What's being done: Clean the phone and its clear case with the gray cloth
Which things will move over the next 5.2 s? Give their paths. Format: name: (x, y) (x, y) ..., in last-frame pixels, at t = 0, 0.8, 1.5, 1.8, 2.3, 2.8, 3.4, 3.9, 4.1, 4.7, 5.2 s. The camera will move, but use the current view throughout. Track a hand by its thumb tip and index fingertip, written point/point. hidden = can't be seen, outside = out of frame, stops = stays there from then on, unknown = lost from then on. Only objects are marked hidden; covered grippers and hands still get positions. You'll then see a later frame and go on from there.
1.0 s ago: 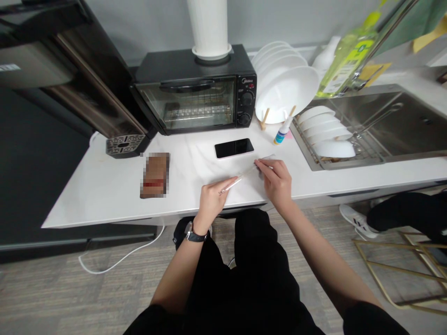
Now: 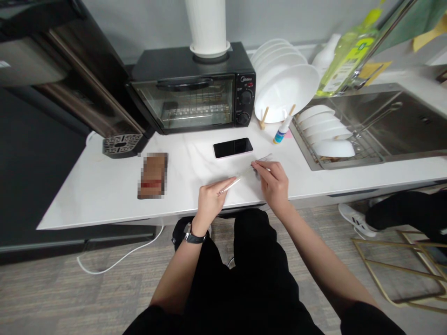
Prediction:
clear phone case: (242, 176) (242, 175) (237, 181) (242, 175) (241, 176) (241, 176) (241, 176) (239, 177) (238, 176) (220, 167) (239, 170)
small gray cloth: (257, 170) (258, 170) (243, 181) (259, 171) (245, 177) (254, 175) (251, 175) (237, 180) (239, 178) (269, 165) (266, 173)
left hand: (227, 186)/(236, 178) (226, 187)/(236, 178) (226, 187)/(237, 181) (226, 186)/(236, 179) (224, 186)/(235, 184) (227, 186)/(236, 178) (227, 186)/(236, 179) (222, 185)/(233, 182) (223, 185)/(233, 183) (218, 165)/(217, 164) (241, 169)/(246, 166)
right hand: (262, 170)/(251, 161) (262, 168)/(252, 160) (249, 184)/(237, 175) (264, 170)/(254, 162) (236, 193)/(225, 184) (256, 174)/(246, 165) (254, 175)/(244, 166) (227, 195)/(217, 184) (231, 193)/(218, 185) (274, 156)/(275, 154) (271, 162)/(270, 159)

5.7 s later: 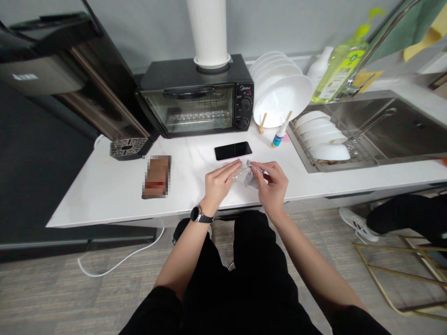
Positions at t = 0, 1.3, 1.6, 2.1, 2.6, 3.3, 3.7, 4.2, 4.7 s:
small gray cloth: (251, 177) (235, 185) (252, 178) (240, 187) (255, 176) (253, 178) (250, 180) (244, 185) (252, 176)
right hand: (254, 168)/(250, 164) (238, 184)/(231, 179) (255, 166)/(250, 162) (242, 182)/(234, 177) (260, 165)/(254, 162) (256, 167)/(250, 163) (251, 171)/(246, 167) (247, 176)/(240, 171) (255, 165)/(250, 162)

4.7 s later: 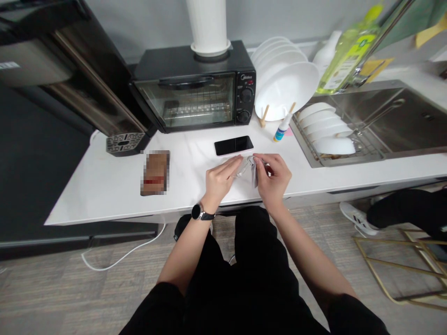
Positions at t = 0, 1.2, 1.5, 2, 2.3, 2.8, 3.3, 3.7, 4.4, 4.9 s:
small gray cloth: (254, 172) (239, 185) (254, 173) (243, 182) (250, 176) (247, 178) (256, 168) (241, 182) (257, 180) (270, 165)
left hand: (236, 168)/(246, 159) (232, 169)/(244, 158) (236, 168)/(246, 159) (232, 168)/(245, 159) (234, 168)/(245, 159) (234, 168)/(245, 159) (234, 168)/(246, 160) (232, 168)/(245, 159) (244, 168)/(243, 169) (229, 175)/(234, 171)
right hand: (257, 160)/(252, 157) (240, 178)/(233, 174) (255, 161)/(250, 159) (245, 173)/(239, 170) (252, 166)/(246, 163) (249, 170)/(243, 166) (260, 159)/(254, 155) (243, 177)/(236, 171) (256, 171)/(251, 162) (275, 156)/(274, 151)

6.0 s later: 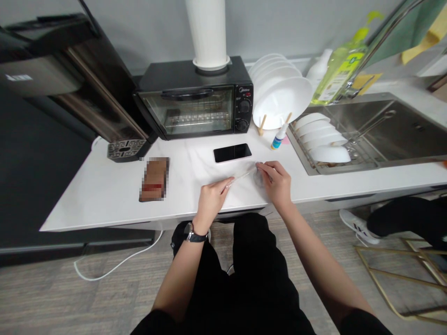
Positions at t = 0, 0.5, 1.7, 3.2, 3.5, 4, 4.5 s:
small gray cloth: (259, 176) (230, 184) (252, 175) (259, 172) (232, 185) (249, 179) (248, 179)
right hand: (262, 168)/(255, 164) (235, 189)/(221, 184) (257, 168)/(247, 164) (263, 165)/(255, 160) (237, 186)/(226, 179) (255, 172)/(245, 167) (251, 173)/(241, 168)

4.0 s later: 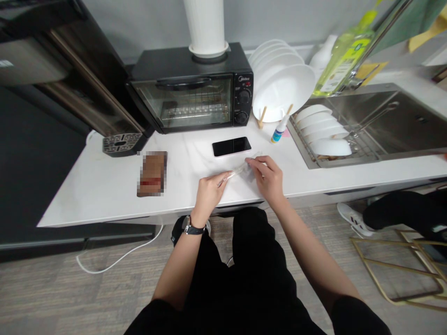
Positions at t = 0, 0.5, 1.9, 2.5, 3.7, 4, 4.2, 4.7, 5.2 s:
small gray cloth: (249, 173) (247, 173) (240, 180) (257, 168) (228, 176) (237, 175) (252, 169) (261, 162) (231, 169)
left hand: (228, 178)/(233, 173) (228, 177)/(234, 173) (228, 177)/(232, 175) (229, 178)/(236, 173) (227, 178)/(239, 173) (232, 176)/(238, 177) (233, 176)/(239, 171) (233, 175)/(237, 171) (227, 176)/(231, 184)
right hand: (254, 166)/(245, 160) (251, 167)/(241, 162) (243, 175)/(232, 169) (261, 160)/(254, 155) (235, 184)/(222, 177) (244, 175)/(233, 168) (262, 163)/(251, 157) (270, 155)/(262, 148) (237, 177)/(224, 167)

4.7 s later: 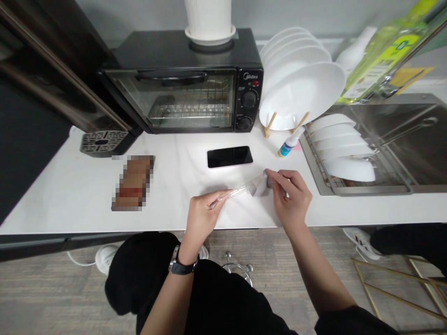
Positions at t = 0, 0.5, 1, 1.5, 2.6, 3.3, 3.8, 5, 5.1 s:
clear phone case: (241, 189) (242, 186) (242, 190) (240, 189) (212, 182) (231, 193) (233, 192) (238, 192) (238, 192)
small gray cloth: (263, 186) (223, 195) (264, 187) (255, 189) (270, 190) (242, 202) (249, 199) (251, 196) (250, 196)
left hand: (228, 197)/(233, 192) (220, 197)/(224, 207) (228, 198)/(234, 193) (228, 196)/(233, 193) (215, 179)/(215, 176) (231, 188)/(242, 180) (229, 188)/(242, 181) (233, 190)/(244, 182) (233, 191)/(244, 181)
right hand: (276, 179)/(266, 170) (230, 204)/(213, 195) (269, 181)/(257, 172) (259, 186)/(248, 179) (277, 180)/(270, 176) (250, 192)/(241, 185) (253, 191)/(244, 183) (259, 187)/(250, 180) (258, 187)/(251, 180)

